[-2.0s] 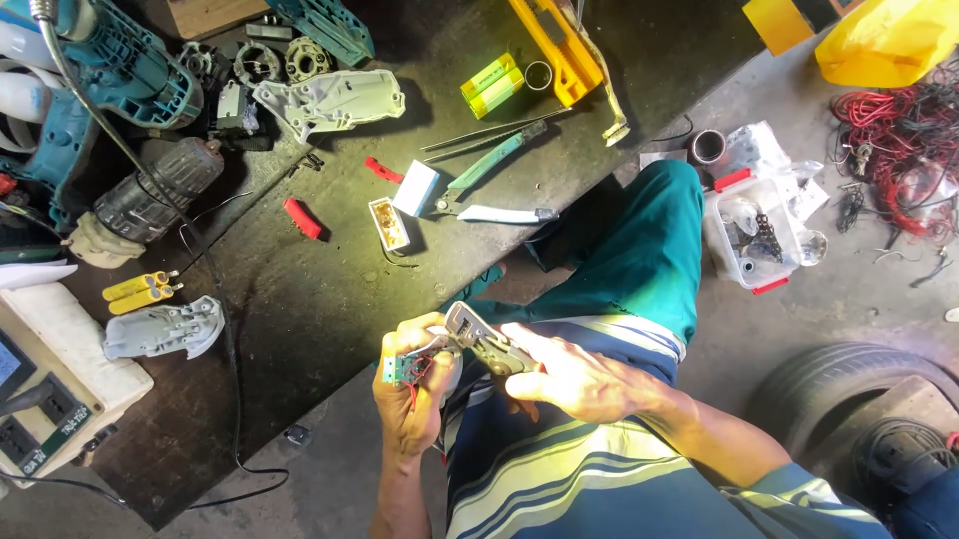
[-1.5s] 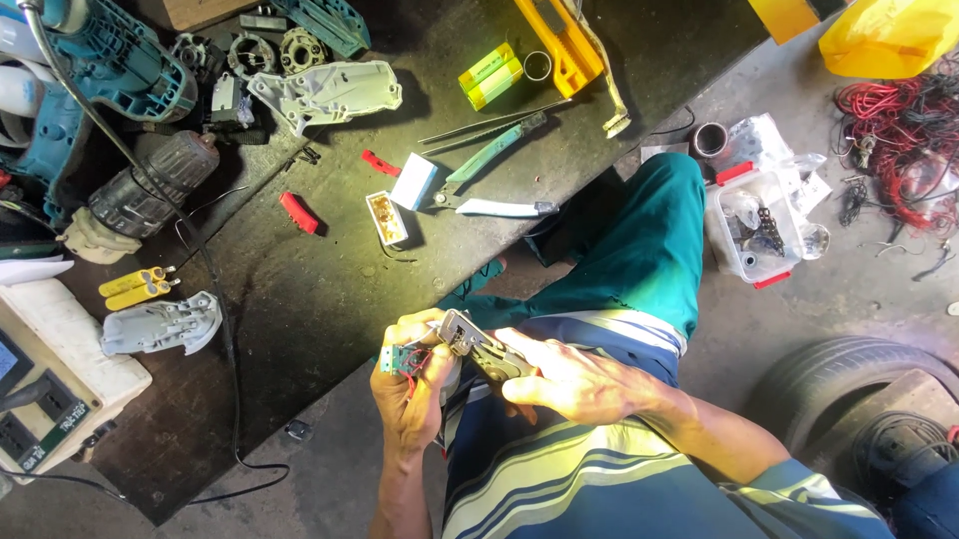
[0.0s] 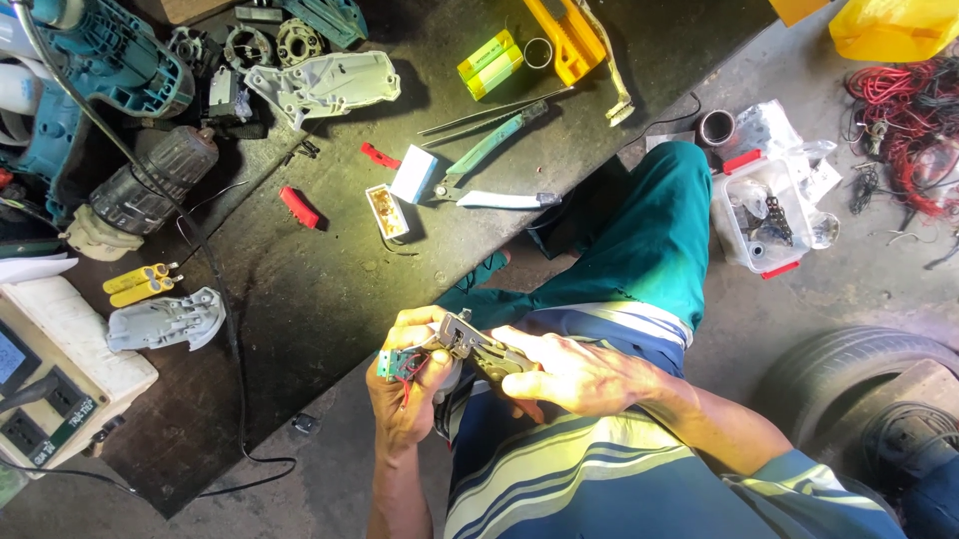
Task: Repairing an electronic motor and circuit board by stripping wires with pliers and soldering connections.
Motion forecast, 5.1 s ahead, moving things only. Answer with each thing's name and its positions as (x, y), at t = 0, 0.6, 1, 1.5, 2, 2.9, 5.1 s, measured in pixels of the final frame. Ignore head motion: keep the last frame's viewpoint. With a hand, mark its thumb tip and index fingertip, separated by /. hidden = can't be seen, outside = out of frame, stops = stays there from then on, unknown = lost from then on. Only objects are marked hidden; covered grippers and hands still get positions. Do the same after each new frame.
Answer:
small motor with wired green circuit board: (423, 367) (423, 368) (419, 366) (420, 363) (422, 362) (420, 360) (471, 381)
orange-handled wire stripper: (489, 353) (488, 352) (488, 351) (488, 348) (491, 350) (491, 334) (667, 96)
yellow utility knife: (566, 36) (566, 36) (566, 36) (566, 36) (566, 36) (566, 36) (556, 323)
left hand: (440, 357)/(440, 338) (440, 357)/(441, 337) (438, 354)/(438, 345) (439, 351)/(440, 340) (442, 353)/(445, 339) (435, 344)/(439, 329) (482, 359)/(492, 352)
right hand: (507, 386)/(506, 384) (505, 382)/(482, 349) (497, 380)/(477, 337) (493, 381)/(475, 346) (496, 381)/(480, 347) (495, 365)/(483, 350) (571, 301)/(537, 296)

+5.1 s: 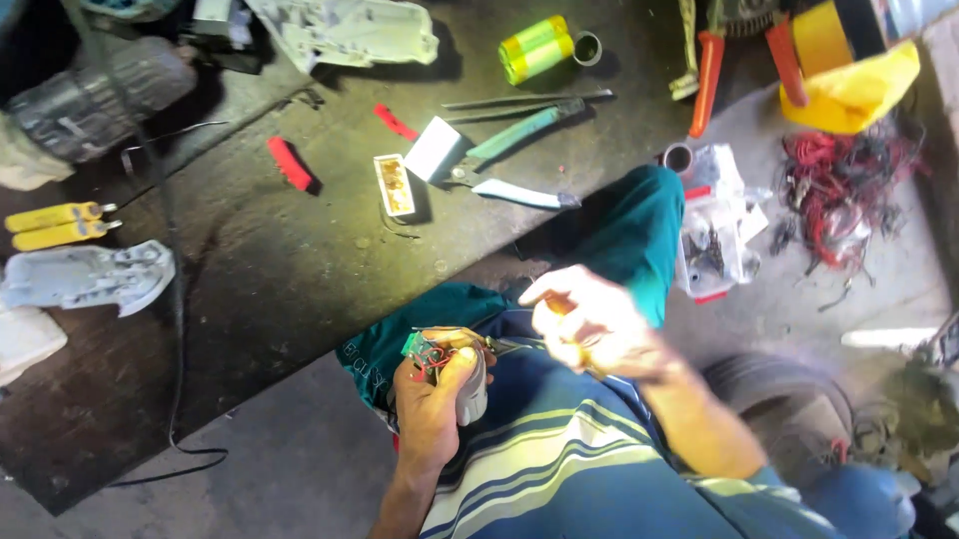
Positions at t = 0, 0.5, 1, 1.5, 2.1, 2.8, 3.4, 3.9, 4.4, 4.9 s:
small motor with wired green circuit board: (453, 374) (462, 381) (472, 378) (471, 371) (476, 368) (477, 365) (478, 363) (479, 382) stops
yellow utility knife: (568, 325) (580, 362) (539, 378) (534, 370) (582, 391) (551, 366) (548, 366) (554, 369) (551, 365) (546, 362)
left hand: (468, 352)/(478, 346) (476, 379)/(484, 348) (494, 364)/(495, 353) (499, 356)/(495, 347) (503, 353)/(504, 349) (508, 352)/(510, 346) (512, 349)/(510, 341) (499, 357)/(501, 344) stops
right hand: (581, 304)/(539, 294) (577, 331)/(535, 313) (521, 383)/(502, 337) (520, 375)/(502, 346) (547, 341)/(524, 328) (535, 373)/(517, 339) (536, 357)/(512, 340) (541, 373)/(517, 339) (538, 371)/(512, 341) (536, 364)/(512, 344)

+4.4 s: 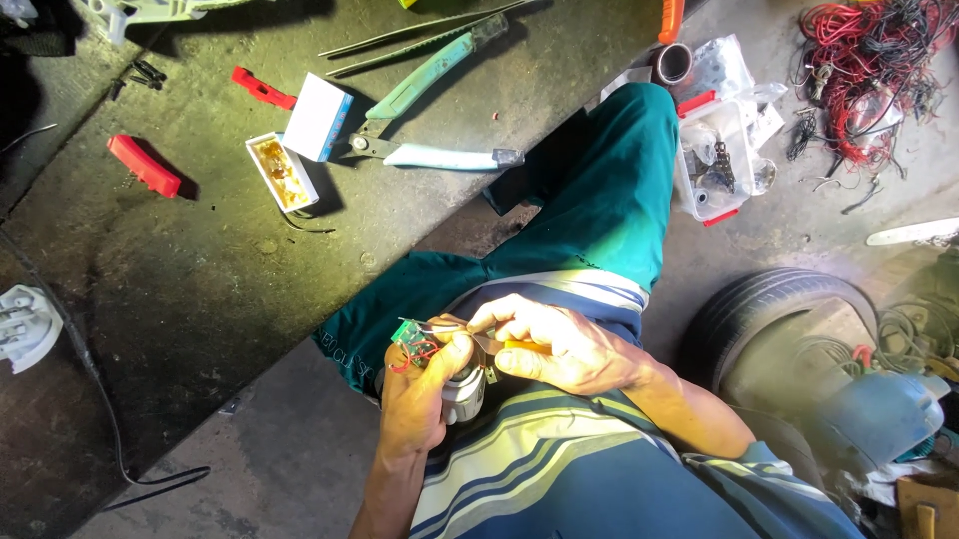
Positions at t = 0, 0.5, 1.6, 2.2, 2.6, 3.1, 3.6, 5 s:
small motor with wired green circuit board: (447, 371) (446, 371) (438, 361) (440, 366) (443, 371) (436, 362) (441, 359) (465, 362)
yellow utility knife: (521, 347) (516, 345) (513, 343) (518, 347) (520, 346) (519, 343) (520, 344) (548, 341)
left hand: (465, 342)/(466, 322) (467, 341)/(470, 327) (473, 334)/(470, 333) (473, 335)/(470, 337) (480, 335)/(475, 333) (475, 339)/(480, 337) (480, 340)/(485, 340) (502, 329)/(499, 325)
right hand: (503, 362)/(474, 327) (500, 354)/(475, 331) (499, 352)/(475, 320) (495, 357)/(476, 323) (491, 353)/(477, 326) (490, 357)/(473, 321) (491, 356)/(482, 328) (530, 347)/(501, 310)

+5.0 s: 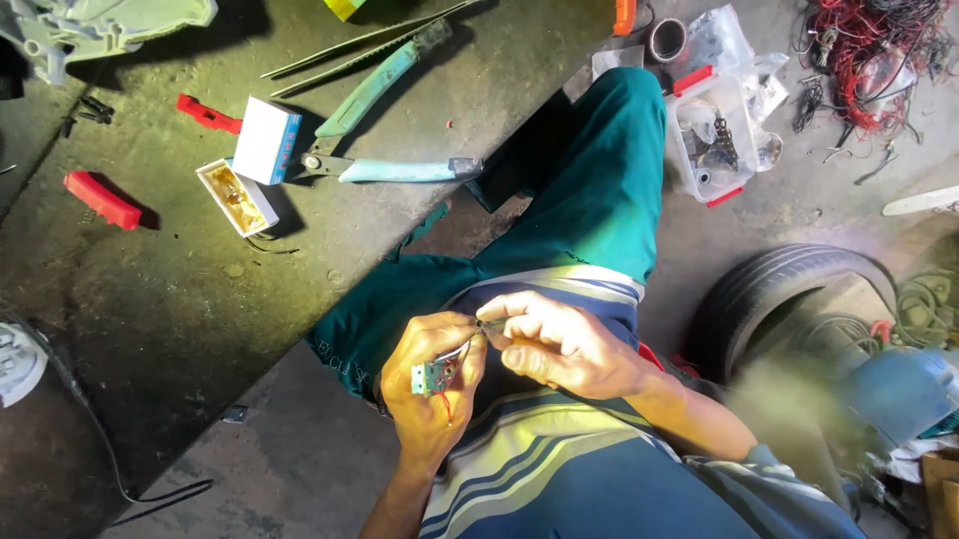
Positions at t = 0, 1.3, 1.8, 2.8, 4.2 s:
yellow utility knife: (530, 344) (582, 365) (532, 357) (536, 352) (536, 366)
right hand: (511, 352)/(482, 315) (545, 325)/(514, 295) (513, 361)/(487, 332) (521, 352)/(489, 318) (505, 353)/(477, 328)

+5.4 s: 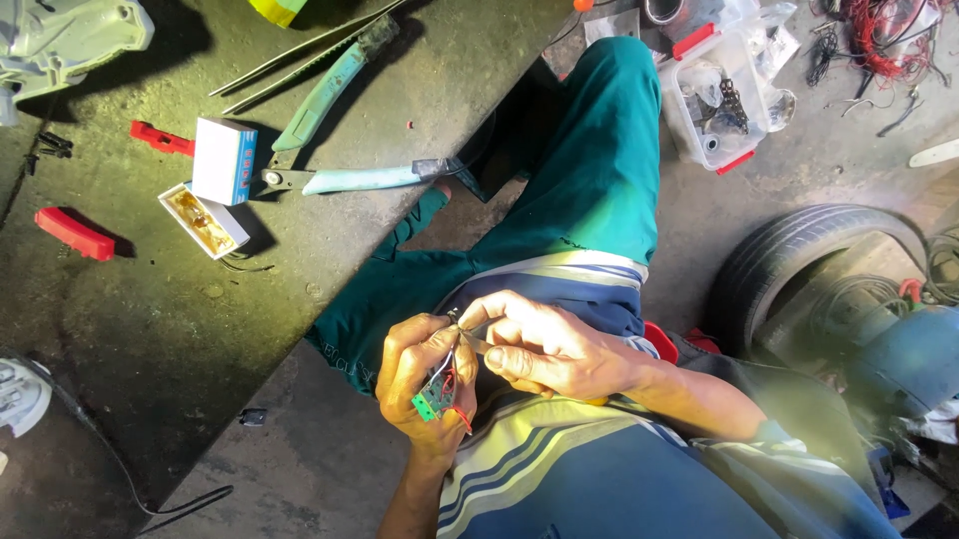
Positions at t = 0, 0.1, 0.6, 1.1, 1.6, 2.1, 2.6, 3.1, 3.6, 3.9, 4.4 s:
small motor with wired green circuit board: (437, 392) (437, 393) (431, 387) (428, 385) (429, 383) (430, 378) (432, 371) (434, 367) stops
yellow utility knife: (527, 364) (527, 364) (531, 361) (530, 365) (535, 364) (555, 371) (534, 366) (549, 372) (557, 369) (546, 366) (540, 364)
right hand: (491, 354)/(461, 329) (490, 353)/(463, 331) (493, 347)/(465, 330) (494, 355)/(467, 332) (497, 349)/(468, 332) (504, 345)/(470, 323) (495, 358)/(464, 333) (497, 345)/(465, 333) (510, 339)/(471, 313) (499, 351)/(461, 323) (490, 349)/(453, 322)

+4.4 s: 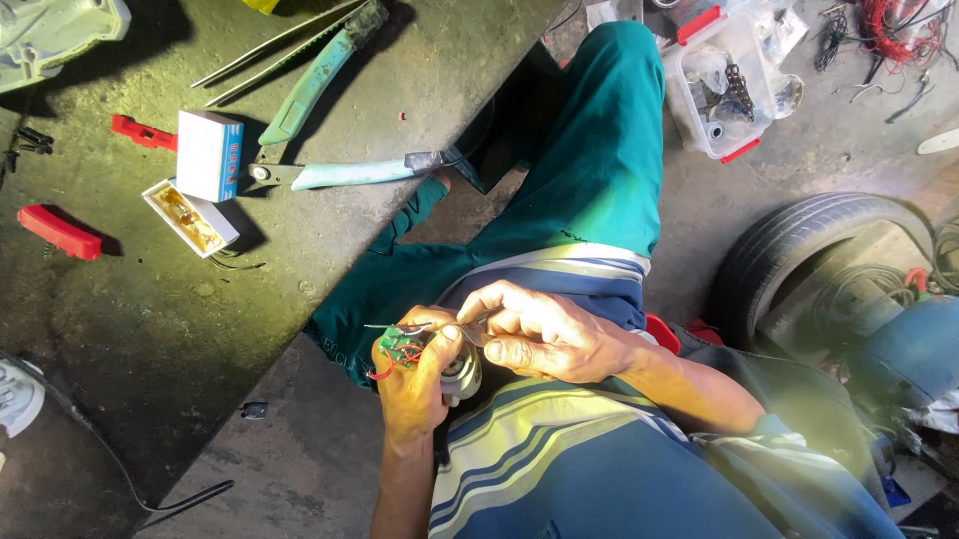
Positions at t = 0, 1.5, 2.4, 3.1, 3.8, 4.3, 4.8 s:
right hand: (489, 346)/(451, 318) (489, 342)/(455, 320) (500, 340)/(463, 316) (487, 341)/(455, 320) (500, 328)/(465, 318) (490, 339)/(458, 312) (484, 345)/(463, 317)

